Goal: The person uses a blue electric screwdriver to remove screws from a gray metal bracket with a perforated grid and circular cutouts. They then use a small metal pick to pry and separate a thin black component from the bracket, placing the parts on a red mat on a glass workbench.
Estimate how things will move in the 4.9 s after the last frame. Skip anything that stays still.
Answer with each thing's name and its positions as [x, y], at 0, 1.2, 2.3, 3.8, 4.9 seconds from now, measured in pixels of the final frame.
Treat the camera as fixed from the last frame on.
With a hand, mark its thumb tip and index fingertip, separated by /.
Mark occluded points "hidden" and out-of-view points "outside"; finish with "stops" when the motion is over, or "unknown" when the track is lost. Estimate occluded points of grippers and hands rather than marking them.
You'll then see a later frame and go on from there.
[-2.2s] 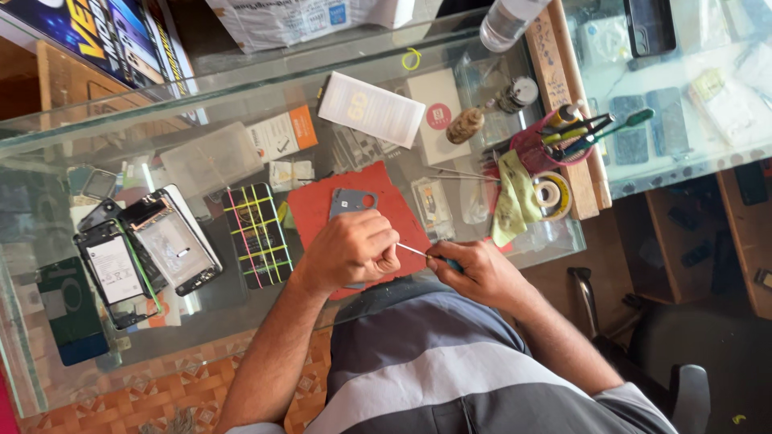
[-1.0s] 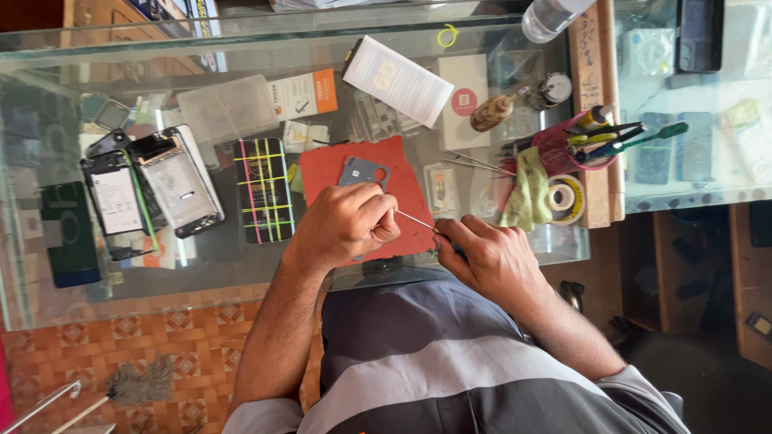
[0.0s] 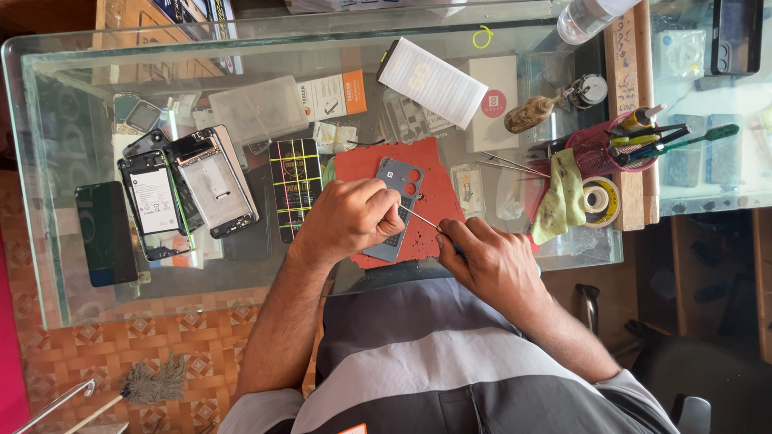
blue electric screwdriver: [451, 236] [464, 242] [480, 225] [484, 234] [460, 222]
gray perforated phone back panel: [393, 205] [393, 205] [391, 204] [454, 179] [392, 192]
left hand: [392, 199]/[383, 206] [344, 174]/[337, 181] [412, 210]/[364, 169] [428, 183]/[422, 127] [414, 177]/[404, 161]
right hand: [441, 240]/[444, 228] [451, 235]/[454, 233] [474, 222]/[472, 200] [475, 252]/[489, 206] [455, 236]/[466, 198]

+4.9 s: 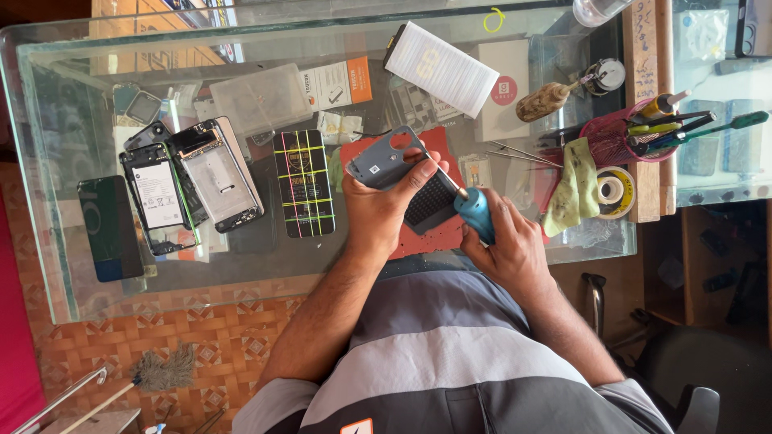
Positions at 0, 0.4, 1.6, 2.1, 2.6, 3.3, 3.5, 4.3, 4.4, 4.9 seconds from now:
blue electric screwdriver: [474, 211] [472, 210] [479, 222] [477, 216] [478, 214] [480, 216] [474, 217] [469, 224] [456, 232] [438, 244]
gray perforated phone back panel: [410, 178] [408, 178] [369, 150] [359, 156] [353, 156] [347, 159] [350, 161] [353, 156] [355, 155] [376, 161]
left hand: [428, 163]/[417, 147] [429, 163]/[422, 155] [304, 141]/[341, 103] [297, 151]/[341, 107] [296, 146]/[332, 106] [302, 151]/[327, 112] [307, 153]/[331, 114] [271, 164]/[334, 108] [253, 183]/[334, 105] [268, 201]/[368, 114]
right hand: [469, 225]/[481, 186] [465, 223]/[478, 185] [477, 242]/[478, 204] [472, 234]/[481, 197] [470, 233]/[480, 194] [472, 233]/[482, 196] [468, 235]/[475, 198] [468, 240]/[461, 227] [458, 254]/[456, 222] [438, 263]/[441, 222]

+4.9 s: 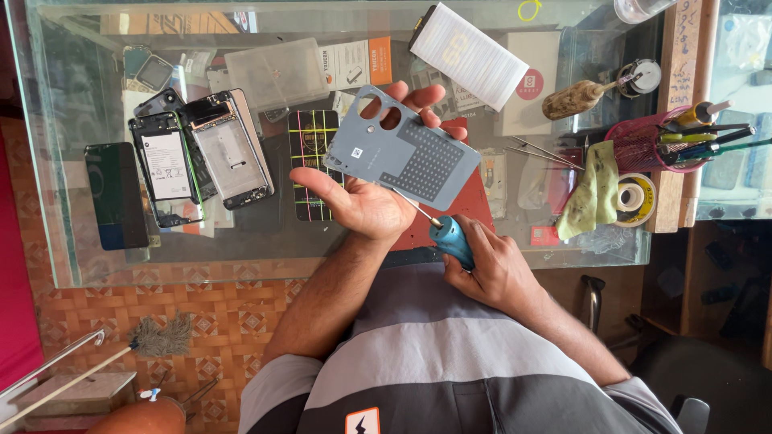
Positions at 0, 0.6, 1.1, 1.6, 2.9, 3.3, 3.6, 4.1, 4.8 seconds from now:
blue electric screwdriver: [451, 239] [493, 232] [586, 189] [573, 185] [488, 208] [471, 218] stops
gray perforated phone back panel: [402, 148] [419, 154] [476, 192] [459, 197] [441, 179] [458, 174] [462, 169] stops
left hand: [285, 181]/[398, 98] [332, 126]/[422, 103] [458, 227]/[467, 195] [433, 193]/[444, 173] [423, 166]/[428, 165] [435, 176]/[441, 168] [443, 169]/[441, 168] [443, 167]/[436, 165] [443, 164]/[433, 165]
right hand: [449, 258]/[456, 217] [473, 250]/[482, 217] [545, 185]/[571, 169] [524, 186]/[558, 168] [481, 230]/[484, 194] [465, 236]/[477, 194] stops

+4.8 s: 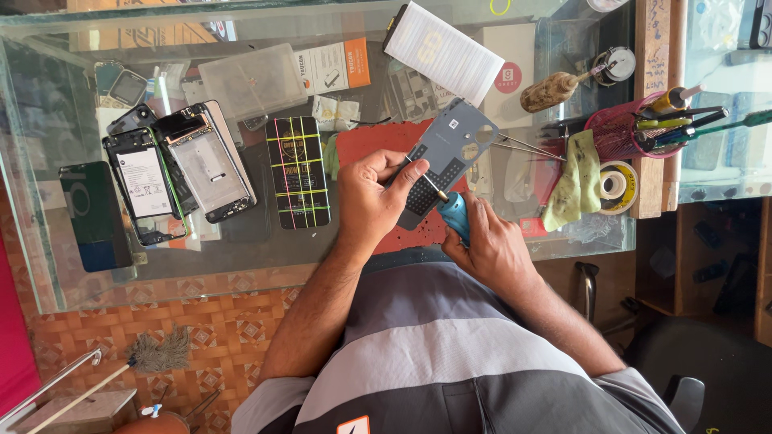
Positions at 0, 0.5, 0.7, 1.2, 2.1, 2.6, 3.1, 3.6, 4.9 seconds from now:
blue electric screwdriver: [455, 213] [499, 185] [544, 158] [550, 125] [562, 129] stops
gray perforated phone back panel: [439, 162] [408, 169] [404, 178] [408, 177] [429, 174] [431, 182] [433, 183] [434, 182] [437, 173]
metal tweezers: [531, 147] [531, 147] [531, 147] [531, 147] [480, 176] [455, 168] [492, 189] [472, 202] [452, 198]
left hand: [424, 162]/[414, 164] [388, 156]/[389, 155] [380, 171]/[383, 167] [383, 183]/[376, 160] [420, 186]/[408, 164] [417, 187]/[415, 178] [430, 211]/[413, 180] [424, 205]/[415, 173] [420, 205]/[413, 178]
right hand: [450, 230]/[466, 191] [488, 198]/[509, 169] [540, 176]/[559, 137] [547, 144]/[553, 122] [486, 192]/[479, 170] [459, 183]/[448, 165] [451, 185]/[458, 179] [448, 189]/[453, 176] [428, 184]/[433, 180]

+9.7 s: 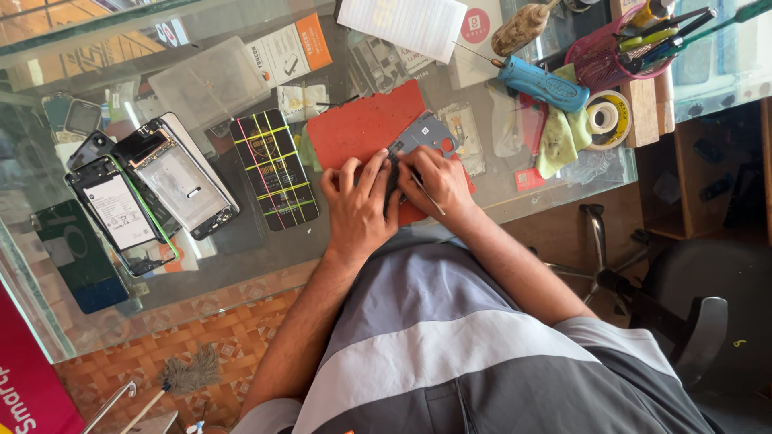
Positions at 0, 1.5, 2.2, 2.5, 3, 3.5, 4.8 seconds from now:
gray perforated phone back panel: [411, 152] [416, 146] [410, 141] [409, 143] [414, 157] [404, 146] [388, 159]
metal tweezers: [426, 192] [425, 184] [420, 179] [427, 180] [445, 175] [428, 169] [414, 177]
left hand: [397, 187]/[385, 160] [400, 186]/[389, 146] [403, 164]/[385, 133] [402, 164]/[385, 130] [399, 135]/[388, 138] [381, 131]/[376, 133] [368, 153]/[364, 144]
right hand: [400, 170]/[404, 162] [403, 163]/[407, 156] [403, 161]/[407, 149] [404, 164]/[410, 149] [424, 155]/[430, 139] [408, 156]/[412, 141] [395, 172]/[393, 150]

